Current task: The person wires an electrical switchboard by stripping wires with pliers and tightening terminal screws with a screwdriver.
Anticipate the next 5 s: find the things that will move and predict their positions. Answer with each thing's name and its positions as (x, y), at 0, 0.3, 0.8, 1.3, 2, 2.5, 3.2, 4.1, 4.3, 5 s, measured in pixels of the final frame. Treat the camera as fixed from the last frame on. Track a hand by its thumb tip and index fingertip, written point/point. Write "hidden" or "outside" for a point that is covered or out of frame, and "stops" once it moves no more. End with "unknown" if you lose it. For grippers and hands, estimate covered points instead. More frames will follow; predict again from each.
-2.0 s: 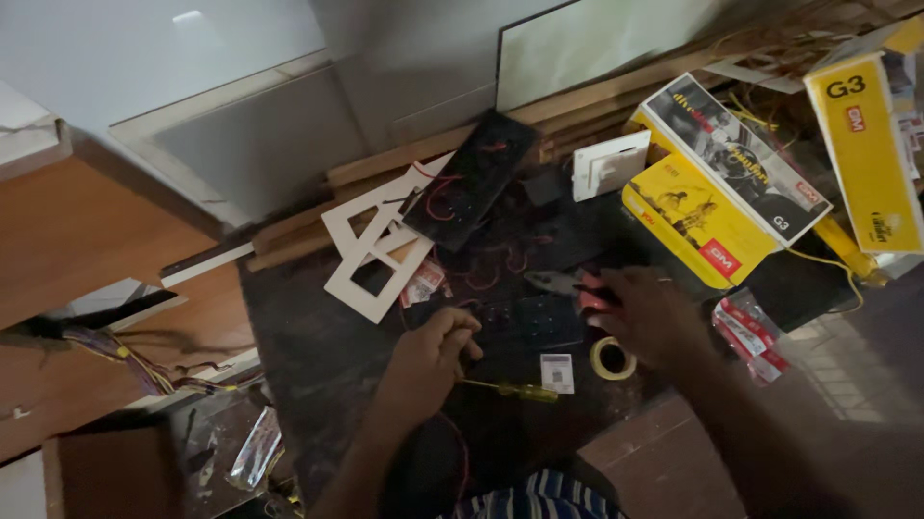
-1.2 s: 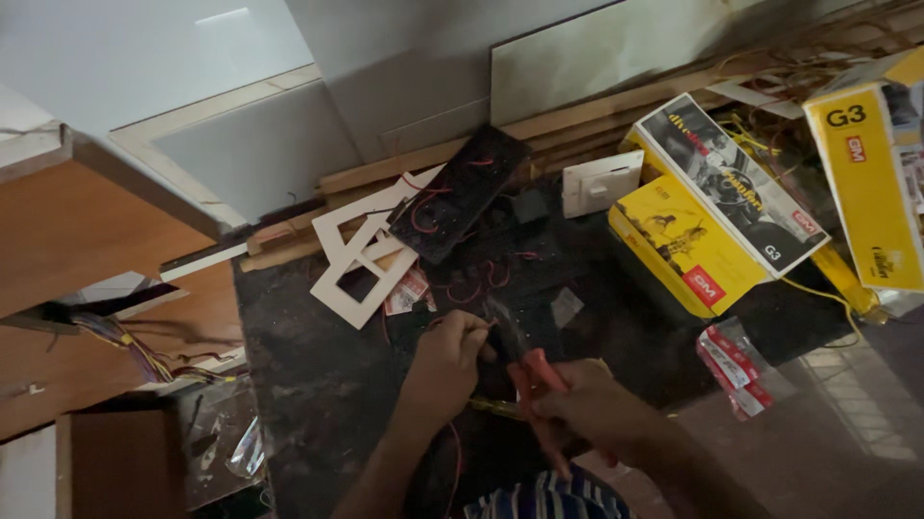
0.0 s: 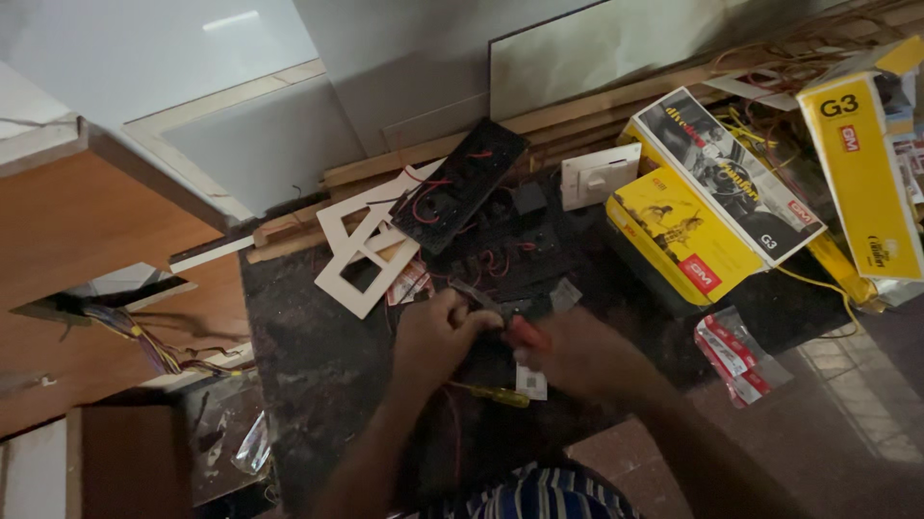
red-handled pliers: (517, 332) (509, 319) (507, 329) (510, 328) (522, 326) (575, 288) (581, 293) stops
yellow screwdriver: (494, 394) (494, 394) (494, 394) (494, 394) (494, 394) (494, 394) (472, 389) (510, 293) (492, 345) (502, 343)
long red wire: (455, 412) (458, 411) (454, 413) (454, 413) (457, 410) (459, 413) (460, 412) (467, 404) (472, 401) (444, 411)
left hand: (502, 320)/(453, 325) (496, 302)/(448, 317) (493, 305)/(453, 317) (495, 302)/(451, 322) (473, 285)/(442, 312) (457, 291)/(450, 295) (442, 296)/(449, 296) (463, 309)/(471, 312) (479, 320)/(484, 325) (476, 320)/(481, 321)
right hand: (521, 354)/(534, 364) (509, 348)/(527, 361) (509, 355)/(517, 365) (510, 357)/(528, 367) (516, 328)/(505, 342) (572, 314)/(583, 285) (476, 385)/(480, 371) (503, 329)/(513, 302) (513, 330)/(496, 313) (507, 342)/(500, 320)

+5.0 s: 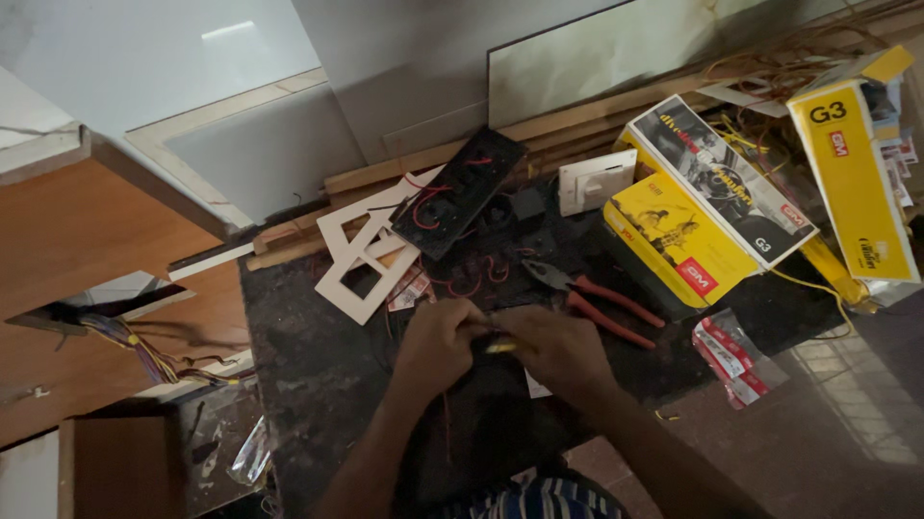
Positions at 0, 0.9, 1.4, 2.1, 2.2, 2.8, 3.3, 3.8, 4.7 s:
yellow screwdriver: (501, 346) (519, 307) (544, 298) (509, 298) (508, 295) (519, 315) (501, 338) (471, 327) (431, 318)
long red wire: (446, 414) (441, 409) (442, 404) (441, 407) (443, 406) (430, 411) (419, 418) (437, 413) (430, 421)
left hand: (477, 322)/(481, 323) (474, 318)/(480, 315) (480, 318)/(484, 313) (484, 321)/(487, 317) (482, 322)/(487, 317) (470, 335)/(474, 312) (463, 339)/(466, 317) (437, 301)/(459, 308) (447, 314)/(455, 307)
right hand: (507, 344)/(500, 323) (502, 323)/(506, 315) (512, 320)/(506, 315) (499, 319)/(499, 315) (499, 319)/(499, 320) (545, 336)/(550, 330) (501, 341)/(507, 327) (475, 332)/(488, 319) (450, 317)/(461, 304)

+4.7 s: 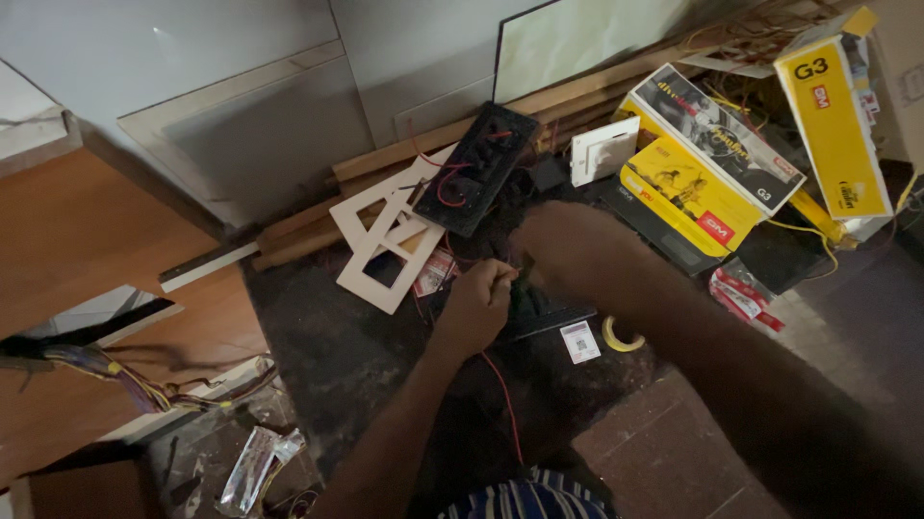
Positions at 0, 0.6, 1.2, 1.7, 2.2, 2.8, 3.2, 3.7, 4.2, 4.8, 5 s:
yellow screwdriver: (525, 268) (524, 267) (523, 265) (530, 227) (527, 256) (561, 252) (562, 253) (552, 247) (559, 243) (562, 241) (577, 249)
long red wire: (502, 385) (499, 386) (499, 385) (534, 347) (526, 333) (606, 355) (604, 358) (599, 358) (597, 359) (592, 351) (588, 348)
left hand: (506, 277)/(510, 270) (505, 276)/(507, 276) (501, 278)/(507, 275) (511, 262)/(517, 262) (509, 259)/(522, 264) (523, 317)/(516, 273) (518, 319)/(517, 281) (519, 317)/(516, 283) (513, 311)/(508, 284) (512, 314)/(505, 293) (512, 315)/(503, 292)
right hand: (526, 273)/(533, 259) (525, 273)/(538, 261) (538, 269)/(536, 254) (522, 280)/(529, 264) (527, 280)/(529, 264) (555, 285)/(561, 281) (554, 287)/(555, 283) (544, 288)/(547, 284) (547, 283)/(549, 281) (554, 280)/(561, 269) (581, 276)/(576, 254)

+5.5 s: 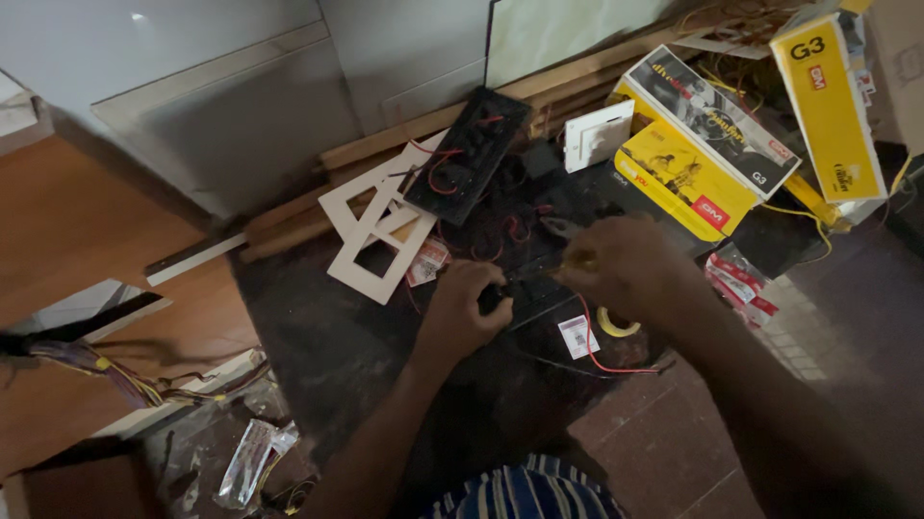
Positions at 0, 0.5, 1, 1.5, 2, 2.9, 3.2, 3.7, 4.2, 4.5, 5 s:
yellow screwdriver: (575, 265) hidden hidden hidden (518, 277) hidden hidden hidden hidden hidden hidden
right hand: (560, 280)/(574, 265) (538, 265)/(544, 249) (521, 267)/(521, 253) (518, 264)/(520, 260) (523, 263)/(526, 253) (513, 260)/(516, 256) (527, 266)/(526, 259) (515, 277)/(519, 260) (516, 271)/(521, 259) (517, 280)/(516, 263) (516, 272)/(522, 257)

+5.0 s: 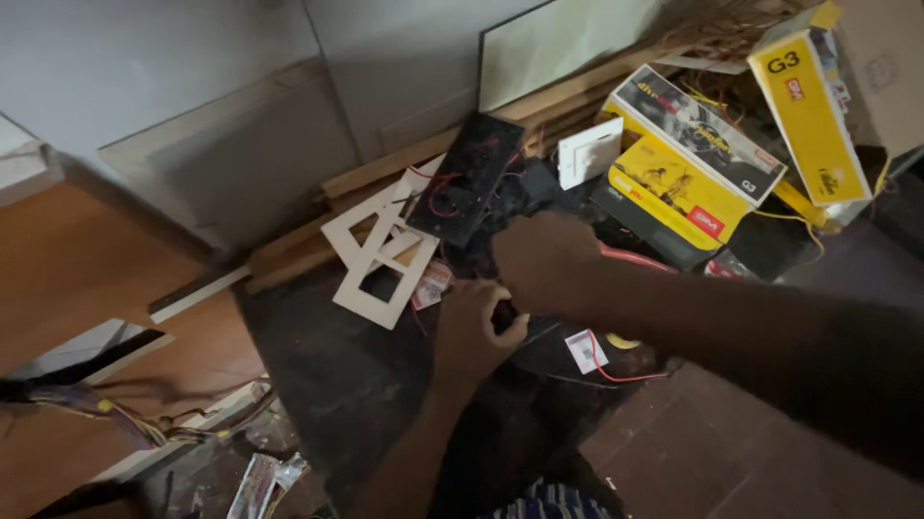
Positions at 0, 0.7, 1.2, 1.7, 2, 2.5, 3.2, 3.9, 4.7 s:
yellow screwdriver: hidden (519, 286) (520, 287) (520, 288) (521, 289) hidden hidden hidden (570, 266)
long red wire: (593, 350) (593, 350) (593, 350) (593, 350) (593, 350) (593, 350) (593, 350) (593, 350) (618, 334)
black switchboard: (523, 320) (527, 308) (528, 305) (527, 312) (532, 309) (532, 319) (533, 321) (538, 319) (580, 295)
left hand: (524, 313)/(507, 293) (523, 313)/(506, 292) (523, 314)/(508, 291) (521, 313)/(505, 291) (524, 314)/(510, 293) (524, 316)/(509, 294) (522, 316)/(508, 298) (524, 316)/(509, 296) (579, 324)/(596, 301)
right hand: (520, 288)/(524, 272) (541, 284)/(538, 271) (531, 288)/(536, 267) (532, 296)/(530, 274) (543, 286)/(543, 274) (534, 297)/(532, 278) (542, 300)/(532, 281) (534, 293)/(531, 275) (581, 286)/(580, 278)

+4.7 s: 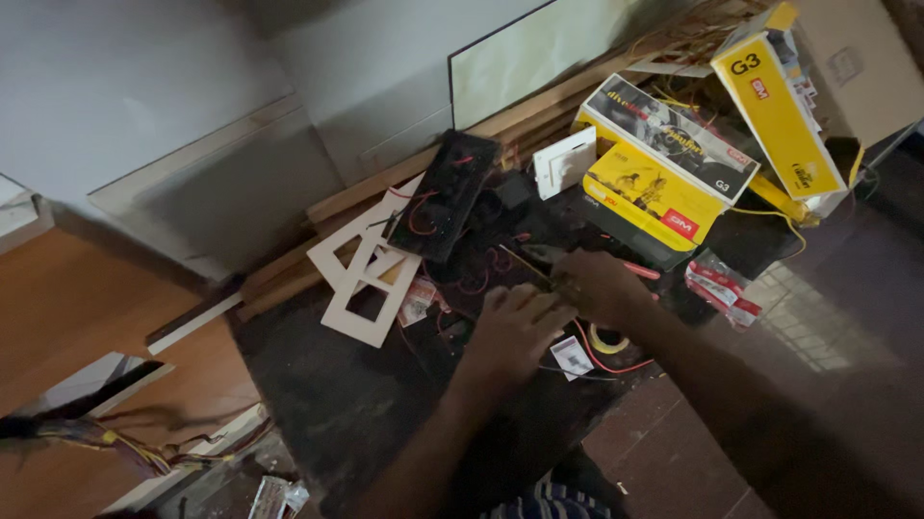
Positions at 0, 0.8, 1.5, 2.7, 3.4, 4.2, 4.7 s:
red-handled pliers: (630, 268) (619, 277) (565, 341) (571, 346) (569, 320) (587, 318) (581, 321)
yellow screwdriver: (543, 275) (575, 271) stops
long red wire: (586, 343) (551, 312) (589, 319) (647, 320) stops
left hand: (554, 333)/(569, 309) (511, 282)/(503, 280) (523, 270)/(514, 269) (518, 259)/(521, 258) (528, 275)/(521, 275) (560, 301)/(522, 298) (546, 275)/(504, 290)
right hand: (560, 293)/(559, 284) (606, 296)/(616, 322) (544, 369)/(529, 347) (546, 349)/(527, 359) (553, 351)/(554, 365) (567, 342)/(578, 353) (566, 324)/(546, 336)

